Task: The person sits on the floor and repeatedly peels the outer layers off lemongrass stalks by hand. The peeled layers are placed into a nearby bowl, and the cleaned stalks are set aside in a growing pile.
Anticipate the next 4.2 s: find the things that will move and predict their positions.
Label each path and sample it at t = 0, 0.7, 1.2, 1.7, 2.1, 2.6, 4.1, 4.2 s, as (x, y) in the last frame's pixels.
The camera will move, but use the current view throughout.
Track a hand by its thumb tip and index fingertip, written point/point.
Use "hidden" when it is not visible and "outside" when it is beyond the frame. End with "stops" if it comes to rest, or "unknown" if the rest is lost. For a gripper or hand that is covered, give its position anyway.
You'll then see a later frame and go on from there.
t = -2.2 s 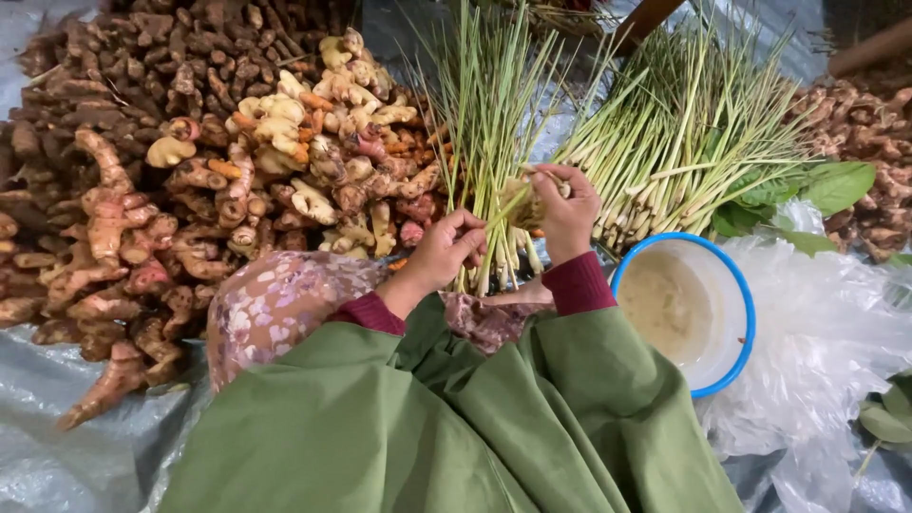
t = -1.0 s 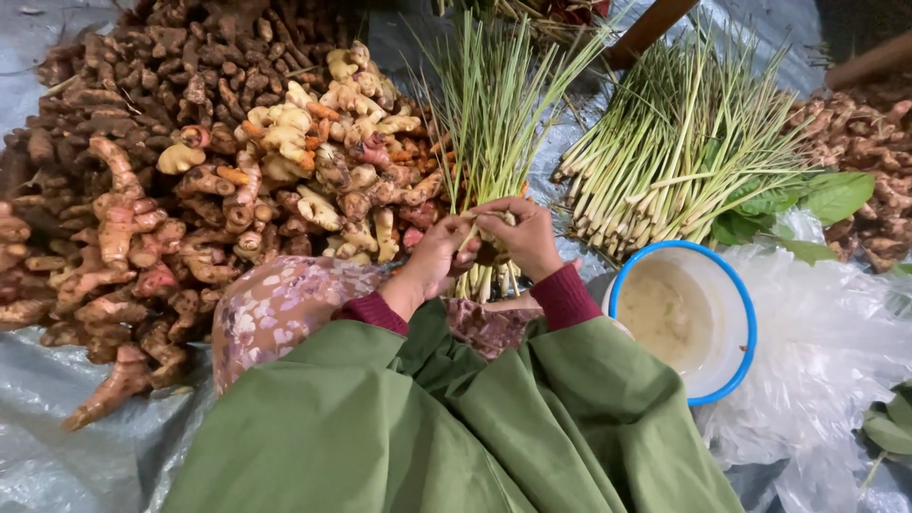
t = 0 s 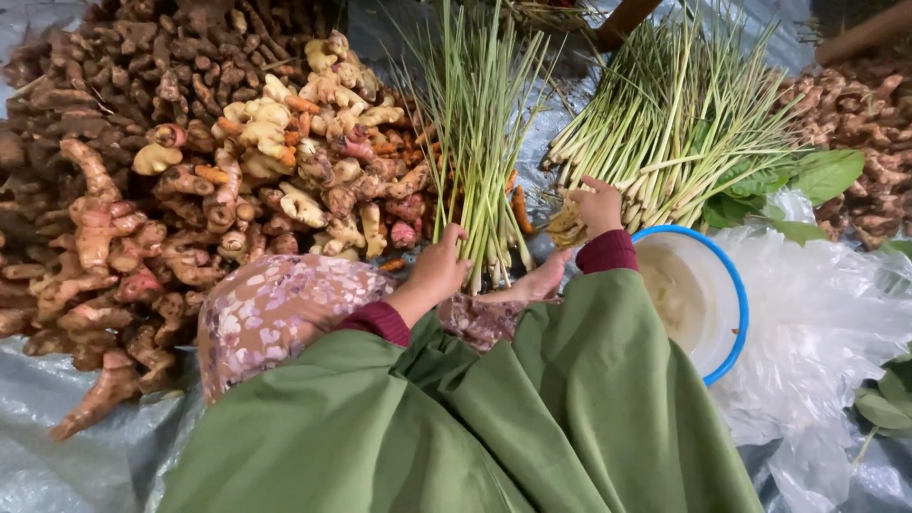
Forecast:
bunch of lemongrass peels: (567, 222) (554, 221) (479, 244) (476, 247) (453, 234) (521, 183) (479, 231) (487, 222)
lemongrass stalk: hidden hidden (499, 93) (454, 97) (465, 97) (538, 154) (523, 132) (545, 138)
left hand: (473, 264)/(465, 243) (472, 247)/(469, 239) (447, 204)/(464, 189) (453, 211)/(452, 191) (428, 192)/(448, 186) (478, 235)/(496, 218) (428, 192)/(464, 233) (476, 229)/(467, 219)
right hand: (569, 194)/(584, 176) (557, 200)/(562, 189) (471, 234)/(470, 213) (474, 228)/(476, 187) (440, 231)/(440, 226) (538, 160)/(542, 167) (466, 203)/(475, 191) (478, 195)/(488, 185)

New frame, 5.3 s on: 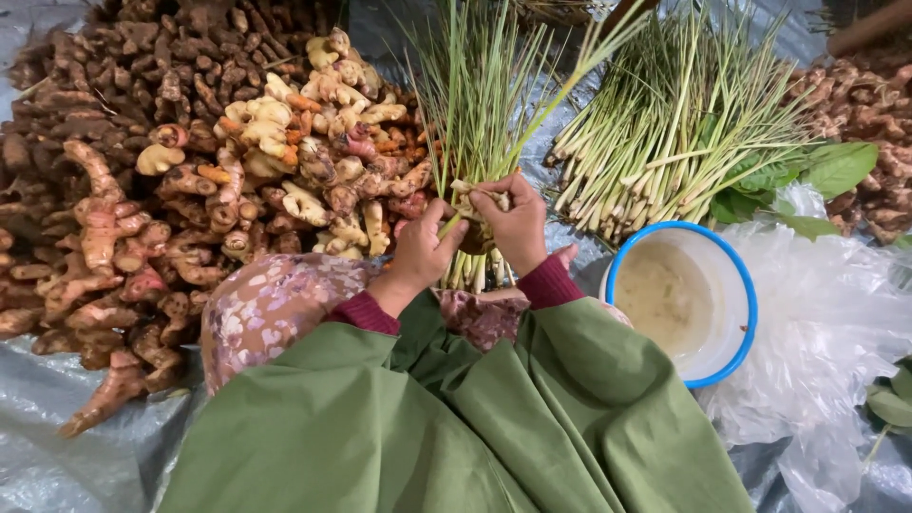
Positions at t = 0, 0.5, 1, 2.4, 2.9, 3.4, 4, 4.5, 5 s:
bunch of lemongrass peels: (479, 225) (593, 177) (591, 179) (501, 197) (468, 232) (461, 234) (466, 235) (516, 201) (509, 203)
lemongrass stalk: (530, 128) (576, 191) (574, 192) (546, 134) (537, 119) (499, 105) (502, 99) (563, 146) (540, 149)
left hand: (467, 227)/(457, 222) (485, 257)/(477, 247) (480, 253)/(472, 246) (458, 219)/(471, 248) (437, 188)/(457, 237) (456, 215)/(451, 211) (471, 223)/(465, 219) (458, 224)/(474, 251) (483, 273)/(479, 282)
right hand: (472, 197)/(484, 190) (635, 151)/(658, 156) (639, 153)/(654, 155) (514, 171)/(511, 153) (461, 204)/(454, 193) (459, 197)/(455, 187) (458, 207)/(448, 198) (526, 166)/(524, 160) (523, 163)/(520, 157)

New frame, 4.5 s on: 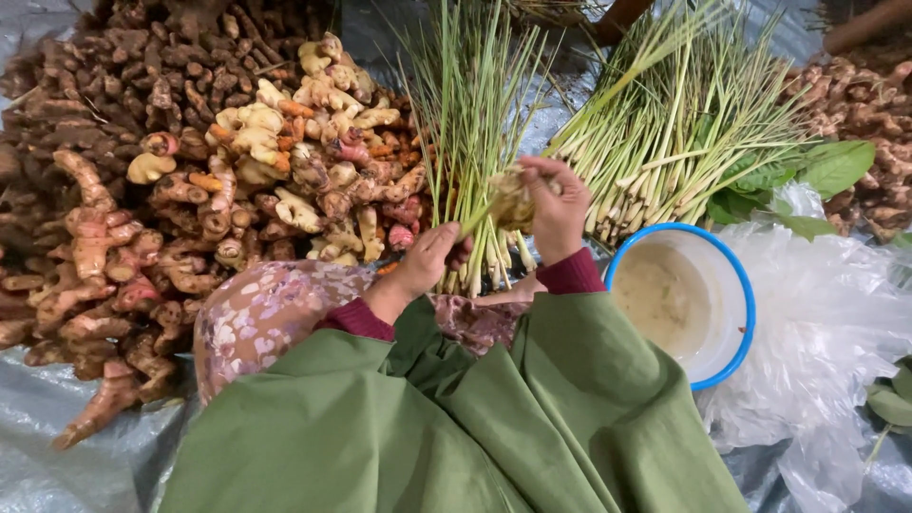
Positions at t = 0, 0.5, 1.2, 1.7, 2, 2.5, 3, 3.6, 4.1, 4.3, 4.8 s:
bunch of lemongrass peels: (513, 201) (506, 203) (598, 190) (559, 227) (549, 230) (535, 195) (451, 249) (447, 232) (495, 201) (465, 230) (497, 214)
lemongrass stalk: (560, 145) (537, 148) (586, 195) hidden hidden hidden hidden hidden hidden hidden hidden
lemongrass stalk: hidden hidden hidden hidden hidden hidden (420, 107) (452, 112) (520, 137) (484, 118) (517, 138)
left hand: (456, 224)/(472, 252) (481, 274)/(477, 282) (475, 303)/(484, 291) (459, 280)/(449, 239) (459, 277)/(455, 235) (457, 253)/(449, 228) (438, 200)/(452, 200) (422, 203)/(443, 191) (455, 223)/(478, 216) (440, 210)/(455, 212) (451, 215)/(463, 225)
right hand: (523, 166)/(521, 160) (520, 163)/(517, 157) (642, 165)/(637, 164) (555, 202)/(551, 185) (550, 208)/(557, 211) (554, 157)/(552, 149) (443, 255)/(430, 226) (441, 216)/(433, 195) (504, 174)/(497, 164) (452, 214)/(449, 199) (476, 187)/(479, 177)

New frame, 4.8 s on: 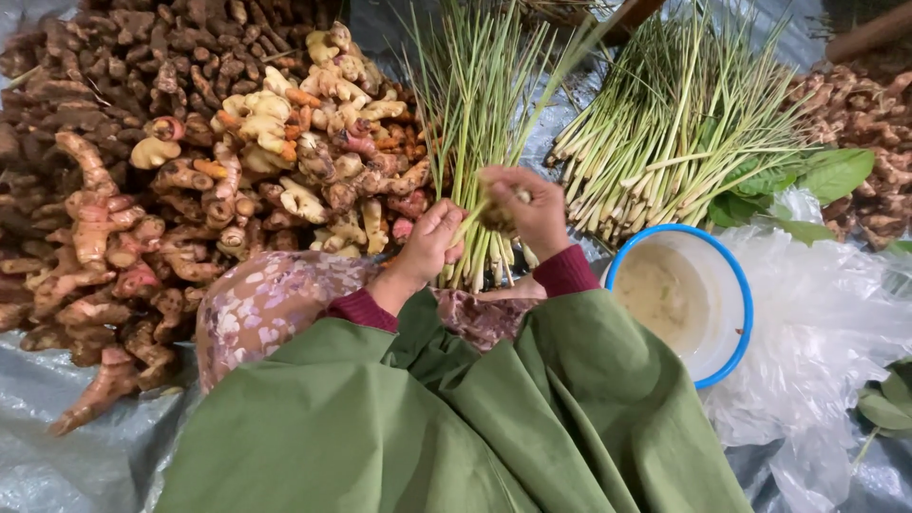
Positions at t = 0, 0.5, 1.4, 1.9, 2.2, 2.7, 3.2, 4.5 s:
bunch of lemongrass peels: (502, 211) (469, 229) (467, 227) (502, 199) (519, 193) (478, 212) (479, 217) (471, 255)
lemongrass stalk: (524, 135) (472, 122) (466, 116) (518, 138) (545, 143) (540, 117) (539, 111) (495, 131)
left hand: (455, 211)/(467, 221) (435, 198)/(446, 215) (427, 203)/(454, 225) (459, 204)/(465, 232) (480, 231)/(480, 211) (454, 211)/(464, 198) (458, 220)/(468, 201) (436, 262)/(450, 286)
right hand: (482, 183)/(485, 173) (454, 205)/(451, 190) (450, 203)/(450, 192) (499, 172)/(498, 162) (519, 164)/(525, 156) (470, 189)/(469, 183) (463, 187)/(468, 176) (442, 231)/(447, 216)

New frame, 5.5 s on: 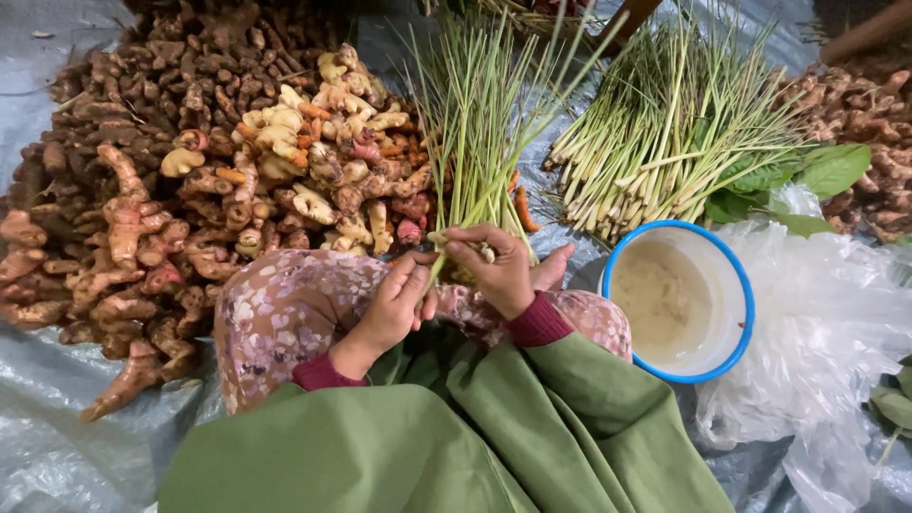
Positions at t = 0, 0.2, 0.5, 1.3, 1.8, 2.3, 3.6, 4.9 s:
bunch of lemongrass peels: (467, 265) (502, 230) (496, 237) (514, 223) (499, 232) (527, 220) (454, 283) (604, 187)
lemongrass stalk: (503, 168) (525, 192) (522, 177) (530, 192) (523, 194) (545, 188) (428, 270) (544, 210)
left hand: (421, 269)/(439, 261) (432, 283)/(451, 278) (443, 287)/(452, 271) (441, 282)/(456, 274) (436, 290)/(449, 284) (440, 282)/(443, 291) (425, 263)/(450, 264) (432, 305)/(424, 339)
right hand: (438, 246)/(446, 231) (505, 197)/(507, 191) (488, 212)/(492, 206) (523, 196)/(528, 192) (501, 203)/(505, 196) (534, 190)/(541, 183) (430, 270)/(432, 257) (632, 161)/(639, 158)

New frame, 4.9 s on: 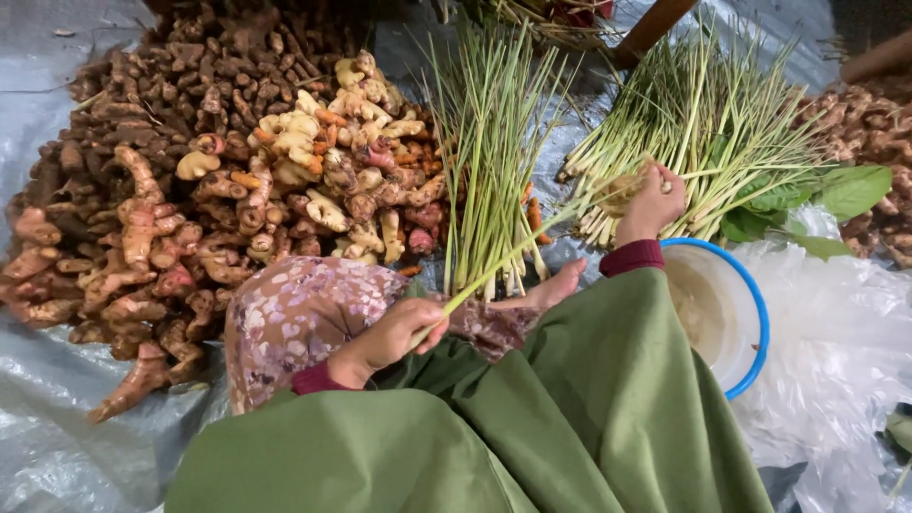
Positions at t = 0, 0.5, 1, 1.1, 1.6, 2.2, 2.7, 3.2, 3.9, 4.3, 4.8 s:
bunch of lemongrass peels: (618, 195) (599, 216) (607, 217) (612, 216) (586, 207) (464, 284) (474, 255) (500, 249) (543, 224) (494, 264) (514, 256)
lemongrass stalk: hidden hidden hidden hidden hidden (453, 125) (461, 128) (510, 139) (581, 175) (548, 149) (547, 158)
left hand: (445, 309)/(435, 343) (477, 273)/(463, 274) (493, 251)/(470, 239) (487, 246)/(469, 239) (481, 237)/(479, 237) (453, 227)/(461, 220) (447, 238)/(456, 218) (480, 256)/(479, 233) (497, 280)/(497, 257) (476, 250)/(475, 248) (483, 258)/(488, 257)
right hand: (649, 170)/(656, 167) (622, 191)/(629, 191) (637, 194)/(641, 190) (642, 197)/(646, 193) (624, 184)/(608, 179) (449, 262)/(446, 247) (485, 239)/(482, 232) (497, 230)/(497, 220) (564, 188)/(572, 182) (475, 240)/(486, 219) (498, 240)/(502, 225)

